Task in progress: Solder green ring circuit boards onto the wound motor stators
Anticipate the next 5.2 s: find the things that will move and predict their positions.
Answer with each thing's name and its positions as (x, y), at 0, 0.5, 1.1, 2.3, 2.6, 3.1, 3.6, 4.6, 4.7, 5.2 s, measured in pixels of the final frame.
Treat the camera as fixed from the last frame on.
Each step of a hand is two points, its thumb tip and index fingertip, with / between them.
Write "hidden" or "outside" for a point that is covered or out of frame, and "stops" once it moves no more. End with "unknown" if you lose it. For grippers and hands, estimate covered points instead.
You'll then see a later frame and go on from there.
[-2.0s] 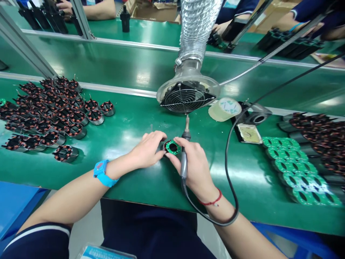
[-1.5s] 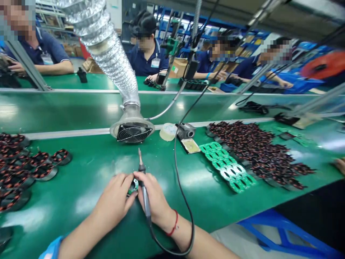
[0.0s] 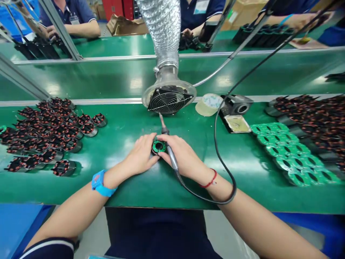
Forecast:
soldering iron: (170, 150) (177, 148) (176, 150) (202, 156) (204, 160) (198, 159) (170, 156) (171, 160) (172, 160) (201, 161)
left hand: (157, 156)/(157, 136) (156, 155)/(157, 142) (148, 149)/(149, 148) (151, 142)/(150, 145) (151, 142)/(150, 145) (150, 142)/(150, 145) (151, 142)/(150, 145) (151, 146)/(152, 149) (151, 145)/(151, 148) (149, 145)/(148, 148)
right hand: (160, 152)/(155, 139) (161, 150)/(165, 135) (162, 152)/(163, 136) (179, 151)/(175, 142) (179, 156)/(175, 150) (177, 152)/(173, 142) (160, 155)/(155, 139) (162, 155)/(154, 143) (163, 154)/(155, 143) (177, 155)/(174, 149)

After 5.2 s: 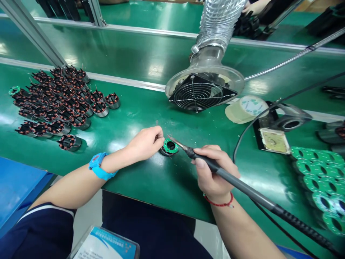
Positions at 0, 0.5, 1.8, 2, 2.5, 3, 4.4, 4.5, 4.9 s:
soldering iron: (226, 176) (217, 167) (187, 162) (186, 164) (209, 166) (231, 173) (186, 155) (186, 154) (190, 153)
left hand: (161, 139)/(159, 142) (161, 139)/(160, 142) (168, 144)/(166, 146) (165, 143)/(165, 145) (165, 139)/(163, 143) (164, 136)/(162, 142) (164, 135)/(161, 137) (162, 135)/(161, 137) (165, 153)/(169, 136)
right hand: (194, 159)/(194, 152) (193, 155)/(201, 139) (171, 156)/(173, 137) (172, 155)/(171, 139) (186, 151)/(189, 136) (200, 159)/(194, 150) (170, 150)/(174, 136) (170, 150)/(174, 136) (174, 147)/(183, 131)

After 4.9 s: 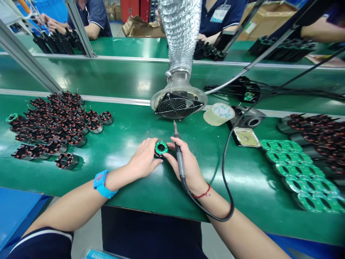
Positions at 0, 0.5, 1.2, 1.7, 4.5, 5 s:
left hand: (159, 160)/(160, 144) (162, 156)/(165, 143) (161, 153)/(163, 140) (158, 153)/(163, 139) outside outside
right hand: (165, 153)/(170, 139) (165, 155)/(167, 139) (164, 150)/(166, 138) (163, 149)/(163, 138) unknown

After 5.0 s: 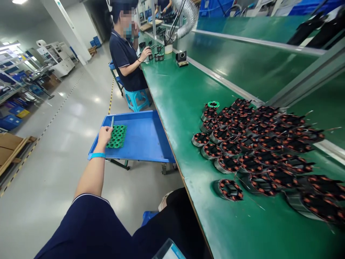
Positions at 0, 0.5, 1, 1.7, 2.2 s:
left hand: (113, 128)/(113, 131) (278, 244)/(239, 223) unknown

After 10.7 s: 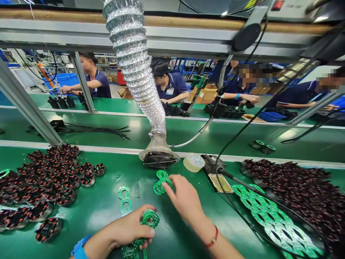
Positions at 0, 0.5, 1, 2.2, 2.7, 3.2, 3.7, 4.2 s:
stack of green ring circuit board panels: (146, 224) (155, 221) (134, 218) (148, 221) (136, 205) (139, 201) (150, 178) (145, 186)
right hand: (161, 186)/(164, 183) (156, 217)/(155, 215) (148, 182)/(147, 187) (143, 204)/(148, 209) (148, 188)/(147, 199) (141, 176)/(146, 172) (159, 186)/(160, 186) (157, 192)/(156, 192)

